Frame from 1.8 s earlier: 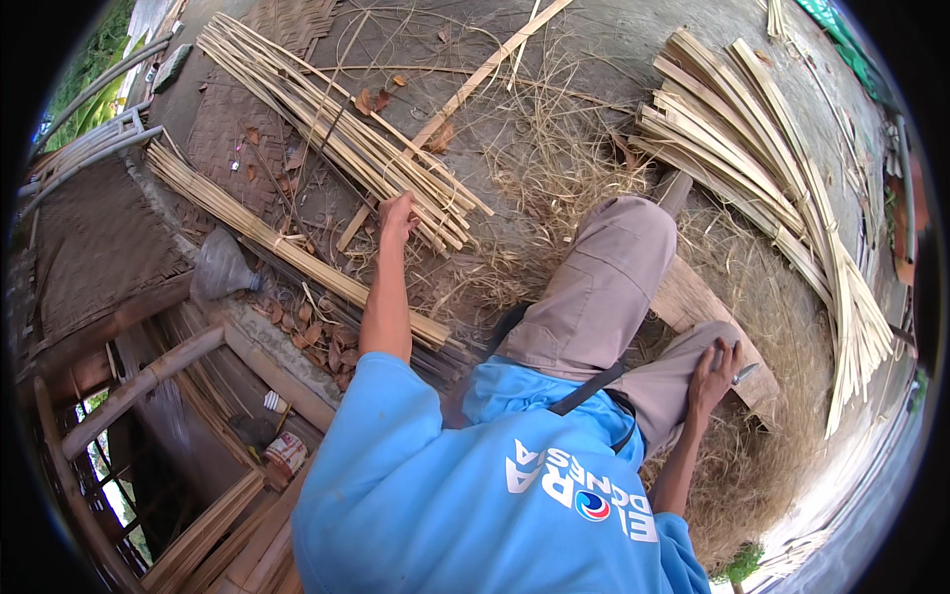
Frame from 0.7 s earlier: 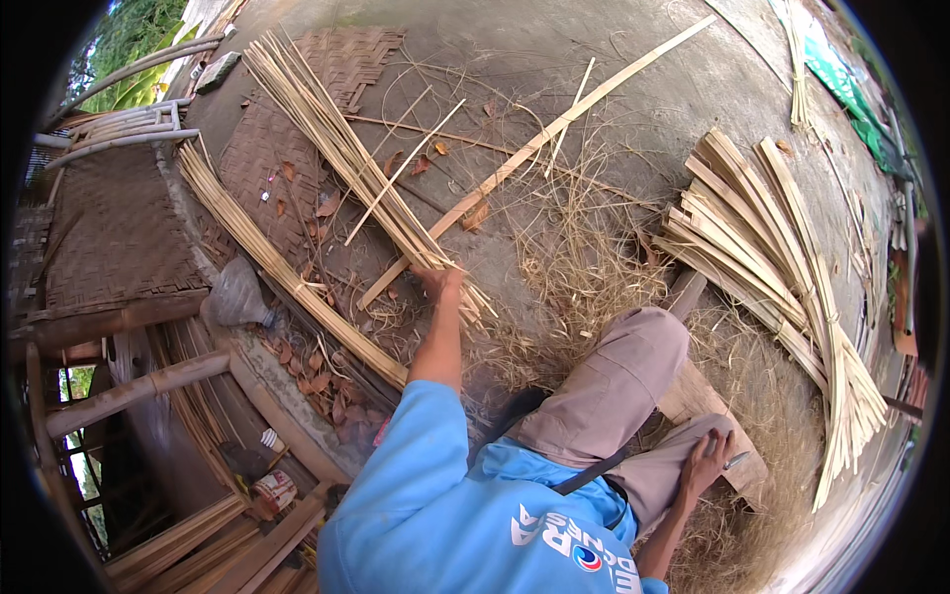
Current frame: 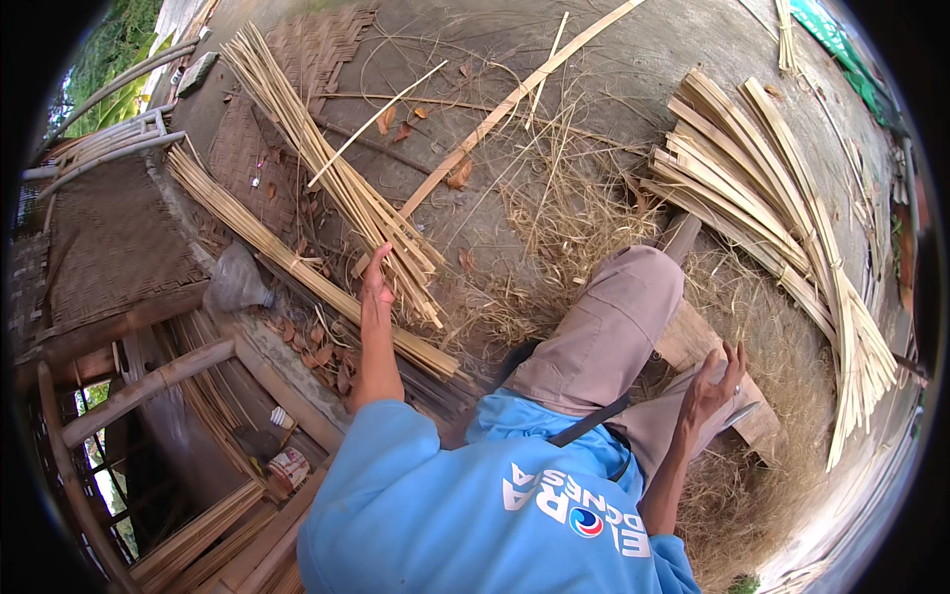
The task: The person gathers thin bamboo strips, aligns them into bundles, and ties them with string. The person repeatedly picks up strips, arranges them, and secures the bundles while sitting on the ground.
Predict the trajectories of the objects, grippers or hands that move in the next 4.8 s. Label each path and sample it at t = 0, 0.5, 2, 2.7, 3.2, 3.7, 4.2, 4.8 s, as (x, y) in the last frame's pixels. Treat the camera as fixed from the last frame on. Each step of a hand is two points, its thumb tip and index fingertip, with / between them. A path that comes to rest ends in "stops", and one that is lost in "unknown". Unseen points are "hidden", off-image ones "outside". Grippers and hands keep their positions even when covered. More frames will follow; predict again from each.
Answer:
bundle of thin bamboo strips: (334, 175) (333, 177) (530, 242) (624, 359) (620, 360) (651, 393) (605, 363) (644, 402)
left hand: (385, 243)/(389, 241) (407, 266)/(413, 254) (393, 201)/(443, 185) (462, 253)/(532, 218) (520, 293)/(521, 246) (482, 224)/(504, 202) (484, 222)/(506, 204) (480, 228)/(501, 211)
right hand: (716, 353)/(725, 345) (404, 221)/(422, 217) (711, 480)/(737, 456) (747, 478)/(763, 460) (744, 481)/(763, 464) (743, 504)/(787, 478) (775, 543)/(779, 545) (777, 497)/(769, 504)

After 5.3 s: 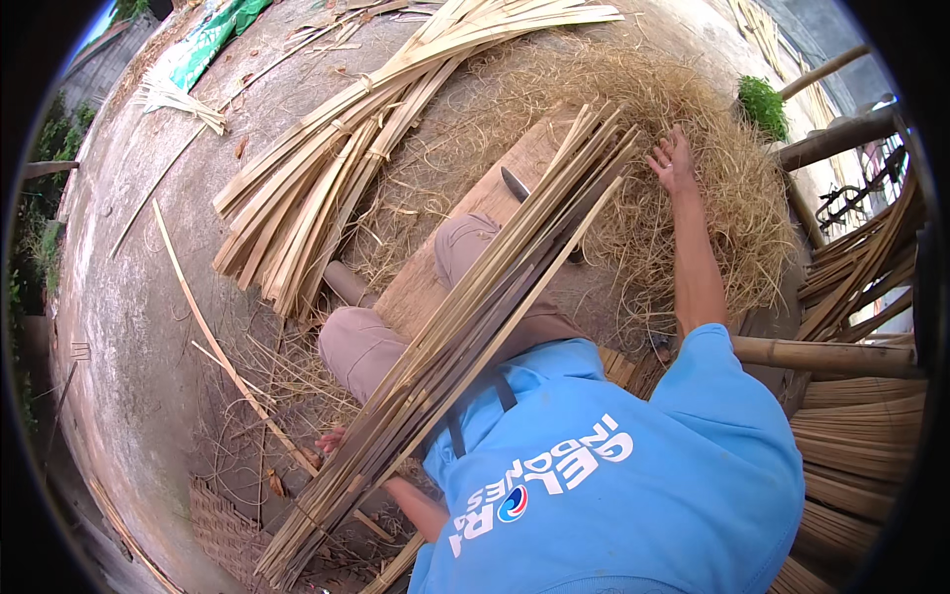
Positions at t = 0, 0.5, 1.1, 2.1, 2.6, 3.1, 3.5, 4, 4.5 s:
bundle of thin bamboo strips: (453, 339) (422, 307) (425, 320) (424, 393) (407, 421) (367, 382) (373, 390) (294, 313) (364, 291)
thin tying string: hidden hidden (603, 140) (288, 371) (263, 224) hidden hidden hidden hidden
left hand: (330, 455)/(315, 440) (317, 442)/(303, 427) (323, 440)/(310, 426) (344, 459)/(329, 458) (353, 452)/(337, 443) (350, 391)/(346, 374) (318, 486)/(315, 443) (253, 368)/(257, 333) (304, 352)/(314, 326)
right hand: (668, 125)/(660, 124) (586, 151)/(549, 147) (620, 161)/(634, 155) (325, 385)/(333, 366) (304, 275)/(304, 244) (430, 315)/(410, 295) (469, 283)/(443, 266) (437, 286)/(428, 248) (391, 213)/(369, 214)

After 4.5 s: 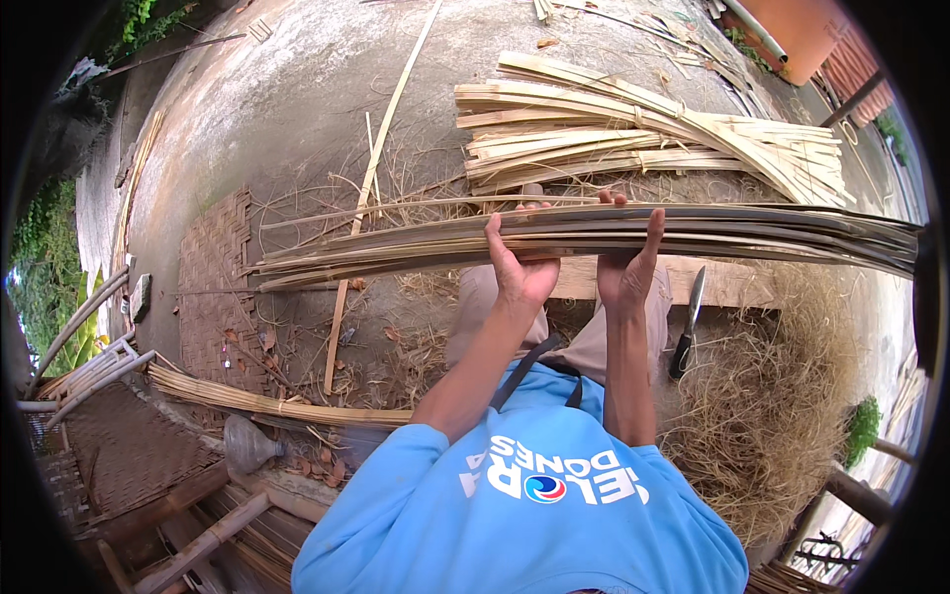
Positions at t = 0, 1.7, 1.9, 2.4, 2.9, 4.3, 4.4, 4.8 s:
bundle of thin bamboo strips: (586, 232) (653, 152) (677, 192) (648, 252) (591, 230) (601, 244) (599, 242) (590, 245)
single thin bamboo strip: hidden (545, 192) (545, 192) (545, 192) (545, 192) (490, 210) (469, 223) (395, 273)
left hand: (494, 212)/(519, 207) (509, 261)/(500, 212) (497, 317)/(500, 239) (404, 406)/(419, 398) (524, 315)/(516, 294) (374, 235)/(354, 236) (312, 264)/(287, 265) (152, 388)/(149, 395)

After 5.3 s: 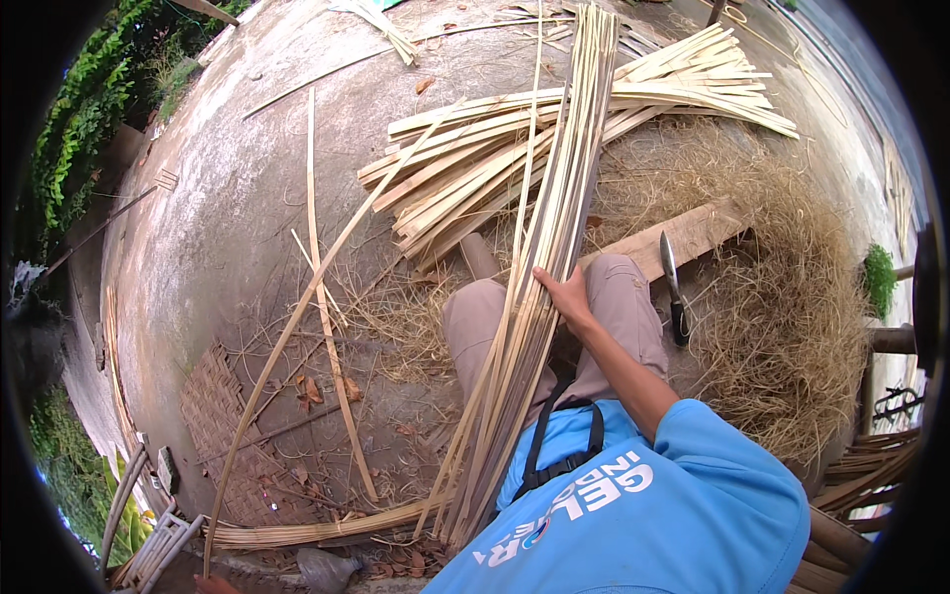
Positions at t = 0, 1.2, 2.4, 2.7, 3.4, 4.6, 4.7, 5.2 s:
bundle of thin bamboo strips: (542, 270) (527, 287) (532, 294) (530, 296) (526, 298) (528, 304) stops
left hand: (202, 563)/(199, 567) (495, 304)/(478, 284) (535, 360)/(535, 359) (522, 352)/(509, 344) (524, 342)/(513, 339) (526, 345)/(521, 347) (523, 344)/(520, 345) (513, 345)/(506, 351)
right hand: (537, 269)/(555, 261) (555, 285)/(555, 290) (558, 285)/(553, 291) (550, 288)/(546, 299) (541, 295)/(538, 294) (539, 290)/(528, 301) (538, 282)/(527, 295) (534, 298)/(548, 291)

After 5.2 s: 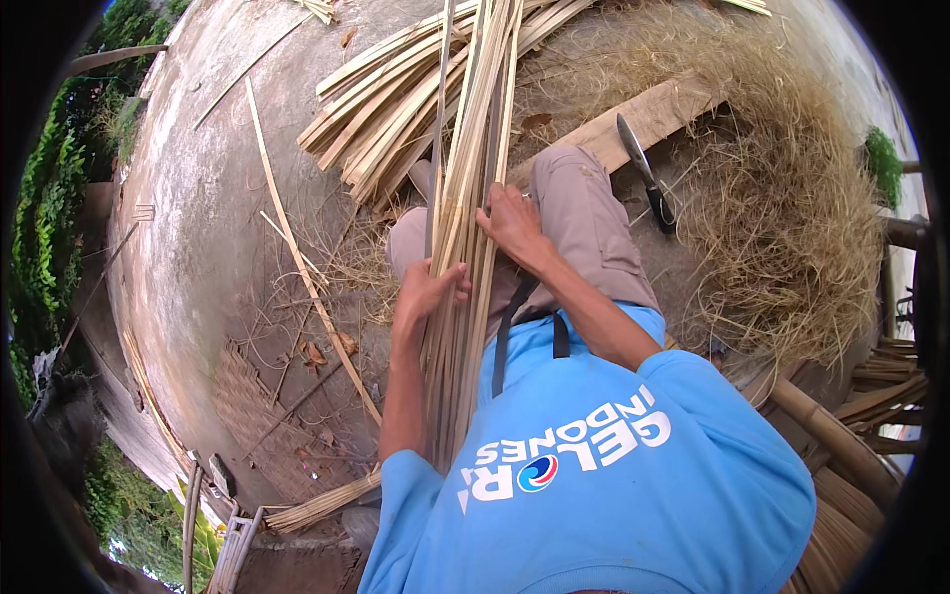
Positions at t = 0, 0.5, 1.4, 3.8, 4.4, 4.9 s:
left hand: (464, 265)/(462, 272) (477, 267)/(474, 276) (478, 262)/(477, 261) (455, 279)/(451, 280) (463, 277)/(465, 281) (462, 285)/(455, 283)
right hand: (480, 213)/(495, 202) (488, 209)/(498, 216) (476, 210)/(475, 213) (476, 226)/(478, 221) stops

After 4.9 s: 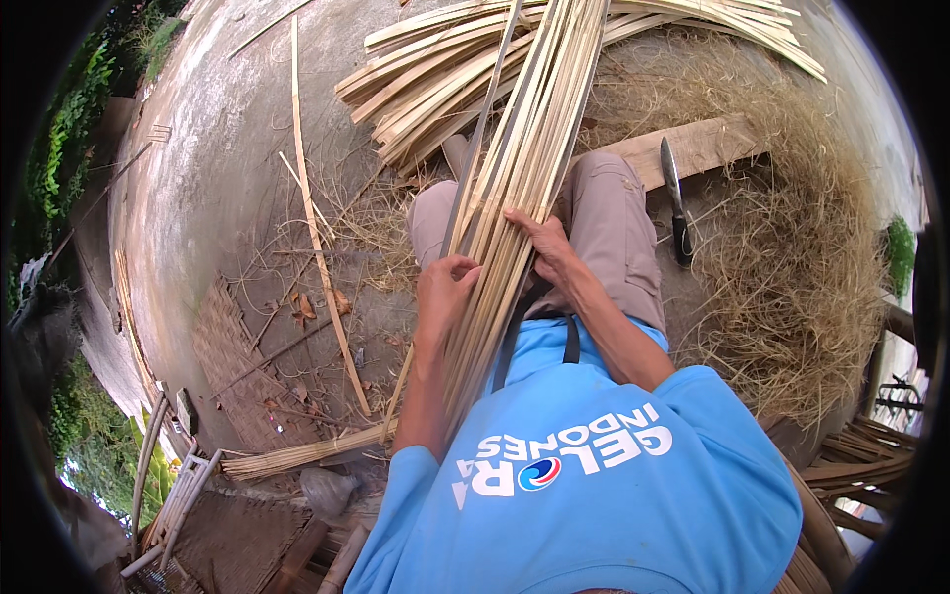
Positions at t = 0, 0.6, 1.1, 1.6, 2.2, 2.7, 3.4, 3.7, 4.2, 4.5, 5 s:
bundle of thin bamboo strips: (508, 215) (503, 214) (507, 212) (504, 210) (505, 210) (507, 196) (530, 149) (536, 149) (529, 134) (532, 133) (543, 111)
left hand: (477, 268)/(470, 265) (479, 267)/(479, 268) (484, 263)/(473, 258) (475, 247)/(469, 247) (460, 255)/(445, 256) (452, 293)/(452, 292) (503, 325)/(483, 302) (509, 331)/(485, 289) (486, 359)/(462, 304) (484, 307)/(470, 269) (470, 344)/(459, 299)
right hand: (509, 211)/(505, 208) (504, 212)/(504, 206) (509, 214)/(514, 208) (504, 213)/(503, 211) (499, 214)/(506, 209) (489, 209)/(498, 203) (521, 190)/(498, 200) (514, 186)/(490, 190) (490, 196)/(475, 200) (498, 168)/(485, 176) (484, 191)/(477, 197)

